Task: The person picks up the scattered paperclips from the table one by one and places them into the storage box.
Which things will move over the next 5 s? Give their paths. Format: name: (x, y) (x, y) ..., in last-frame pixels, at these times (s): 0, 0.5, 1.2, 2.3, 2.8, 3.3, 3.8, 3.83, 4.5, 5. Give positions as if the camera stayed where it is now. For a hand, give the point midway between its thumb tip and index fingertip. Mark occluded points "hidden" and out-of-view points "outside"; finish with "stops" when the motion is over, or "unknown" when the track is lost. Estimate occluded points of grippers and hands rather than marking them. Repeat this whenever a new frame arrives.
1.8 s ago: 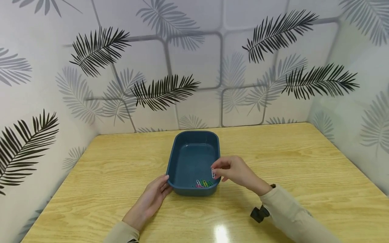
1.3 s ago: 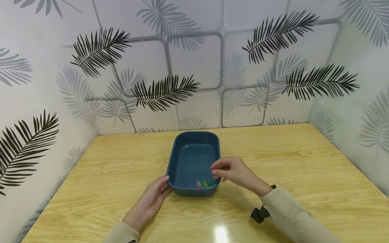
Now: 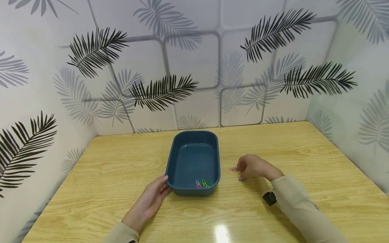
red paperclip: (241, 175) (240, 176) hidden (229, 164) (223, 166) (215, 172) (211, 177) (210, 177) hidden hidden
right hand: (236, 170) (237, 173) (237, 167) (227, 161) (223, 161) (215, 166) (211, 170) (210, 170) (211, 167) (214, 162)

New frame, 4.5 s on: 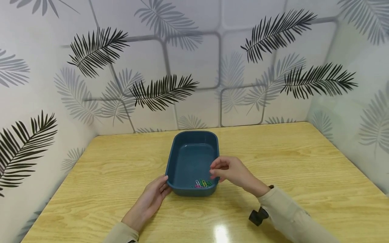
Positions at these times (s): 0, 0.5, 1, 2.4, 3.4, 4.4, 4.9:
blue paperclip: (243, 180) (243, 180) (243, 180) hidden (230, 163) (212, 158) (208, 161)
right hand: (211, 167) (214, 162) (228, 157) (241, 175) (229, 157) (211, 154) (208, 155)

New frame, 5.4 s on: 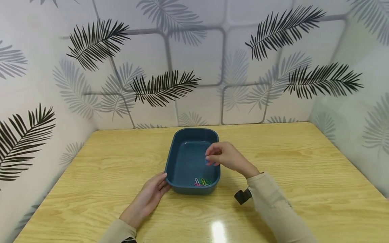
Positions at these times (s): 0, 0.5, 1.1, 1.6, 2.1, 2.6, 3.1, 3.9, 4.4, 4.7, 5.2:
blue paperclip: (207, 162) (206, 164) (205, 164) (205, 163) (202, 174) stops
blue paperclip: (237, 168) (237, 168) (237, 168) (237, 168) (237, 168) (237, 168) hidden hidden (236, 152) (232, 151) (226, 152)
right hand: (206, 155) (205, 157) (204, 157) (205, 156) (215, 147) (230, 157) (231, 165) (234, 162) (233, 148) (229, 146) (223, 146)

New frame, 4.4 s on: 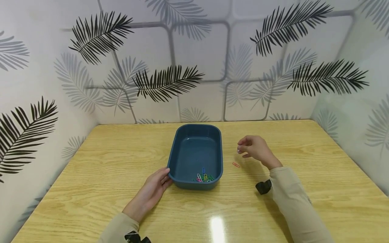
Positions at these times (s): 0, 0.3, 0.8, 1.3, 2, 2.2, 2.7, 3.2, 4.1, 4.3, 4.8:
blue paperclip: (238, 149) (234, 148) (228, 149) (218, 153) (213, 158) (212, 158) (206, 171) stops
right hand: (236, 144) (232, 143) (226, 143) (218, 147) (213, 151) (213, 151) (217, 147) (231, 152) (234, 163) (236, 161) (236, 154)

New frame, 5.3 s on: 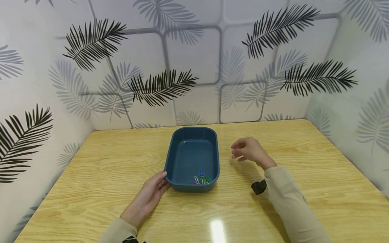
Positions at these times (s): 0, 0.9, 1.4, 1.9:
pinkish-red paperclip: (232, 153) (217, 152) (207, 160) hidden
right hand: (230, 147) (216, 147) (207, 154) unknown

